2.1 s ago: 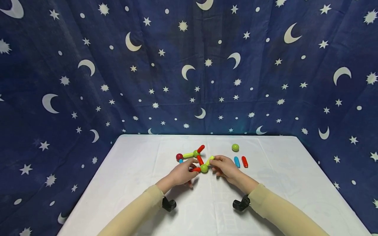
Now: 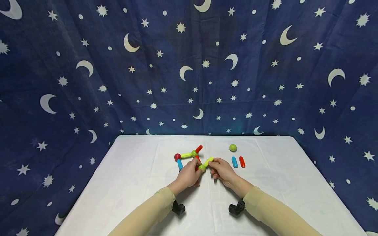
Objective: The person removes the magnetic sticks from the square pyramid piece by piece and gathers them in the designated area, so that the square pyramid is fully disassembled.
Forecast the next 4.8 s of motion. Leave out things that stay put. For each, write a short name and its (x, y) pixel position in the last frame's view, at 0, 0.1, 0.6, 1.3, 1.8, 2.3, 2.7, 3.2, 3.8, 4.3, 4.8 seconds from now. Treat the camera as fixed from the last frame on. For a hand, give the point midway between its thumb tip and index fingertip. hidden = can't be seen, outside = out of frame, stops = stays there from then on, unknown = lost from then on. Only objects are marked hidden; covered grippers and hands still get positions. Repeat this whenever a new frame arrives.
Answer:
yellow-green magnetic stick: (208, 162) (208, 162) (208, 162) (213, 161) (248, 156) (250, 161) stops
red magnetic stick: (199, 149) (199, 149) (199, 149) (200, 150) (201, 153) (201, 153) (201, 152) (207, 157) (209, 161) (209, 163) (207, 164)
green magnetic ball: (194, 154) (194, 154) (194, 154) (196, 153) (197, 155) (196, 155) (197, 156) (203, 159) (206, 163) (205, 165) (201, 169)
yellow-green magnetic stick: (186, 155) (186, 155) (186, 155) (188, 155) (188, 154) (188, 154) (188, 154) (195, 155) (199, 159) (201, 158) (203, 160)
red magnetic ball: (177, 157) (177, 157) (177, 157) (179, 155) (179, 153) (179, 153) (180, 153) (187, 152) (192, 153) (196, 151) (204, 153)
left hand: (204, 169) (203, 169) (203, 169) (202, 169) (199, 173) (199, 172) (199, 173) (201, 176) (201, 180) (194, 176) (193, 168)
right hand: (210, 163) (210, 163) (210, 163) (215, 161) (250, 155) (252, 160) (252, 161) (235, 154) (209, 163) (208, 165) (207, 166)

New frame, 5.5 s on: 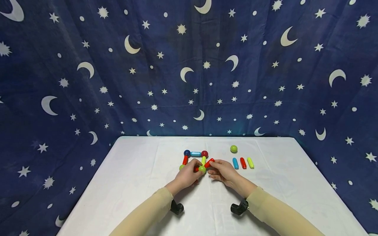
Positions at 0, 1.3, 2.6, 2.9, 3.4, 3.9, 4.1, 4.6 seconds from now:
red magnetic stick: (209, 163) (209, 164) (259, 161) stops
right hand: (211, 164) (211, 164) (262, 160) (261, 162) (260, 161) (260, 161) (261, 161) (253, 152)

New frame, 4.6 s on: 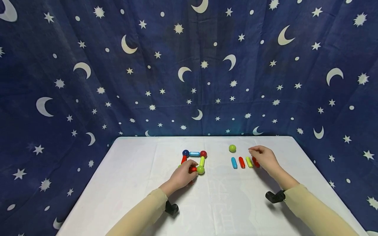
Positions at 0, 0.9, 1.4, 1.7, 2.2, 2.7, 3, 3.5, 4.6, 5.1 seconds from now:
magnetic stick and ball structure: (190, 162) (191, 162) (191, 162) (191, 162) (191, 163) (191, 163) (190, 163) (191, 166) (203, 186) (203, 186)
green magnetic ball: (200, 170) (202, 169) (202, 169) (202, 169) (204, 169) (207, 168) (207, 168) (210, 166) (206, 164) (207, 164)
left hand: (199, 171) (199, 171) (199, 172) (199, 172) (198, 174) (194, 168) (185, 167) (189, 174) (202, 167) (203, 167)
right hand: (251, 151) (203, 171) (203, 171) (203, 171) (205, 170) (208, 169) (208, 169) (210, 167) stops

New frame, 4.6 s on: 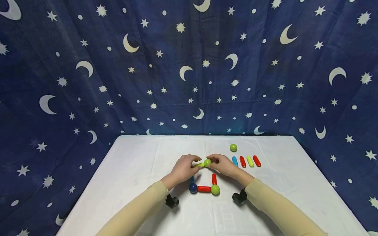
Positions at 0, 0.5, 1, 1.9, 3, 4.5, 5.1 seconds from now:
green magnetic ball: (207, 163) (208, 163) (208, 164) (214, 156) (244, 146) stops
right hand: (209, 162) (209, 164) (209, 165) (216, 157) (246, 147) (246, 147) (250, 141)

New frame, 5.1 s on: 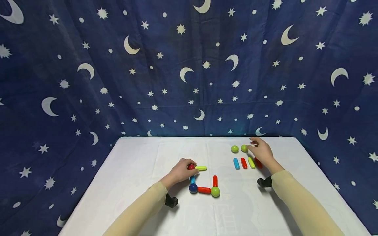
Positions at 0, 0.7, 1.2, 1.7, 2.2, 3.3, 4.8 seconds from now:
yellow-green magnetic stick: (201, 168) (205, 169) (205, 169) (205, 169) (205, 169) (223, 155) (265, 162)
right hand: (251, 142) (209, 169) (206, 172) (206, 171) (206, 171) (225, 156) (269, 161)

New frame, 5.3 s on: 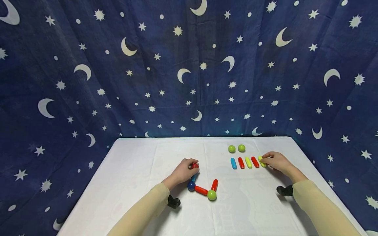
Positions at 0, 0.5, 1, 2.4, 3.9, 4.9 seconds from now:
magnetic stick and ball structure: (202, 187) (202, 187) (200, 188) (192, 185) stops
red magnetic ball: (195, 166) (195, 167) (197, 167) (206, 168) (206, 168) (233, 145)
right hand: (265, 161) (265, 161) (264, 150) (207, 169) (206, 169) (234, 146)

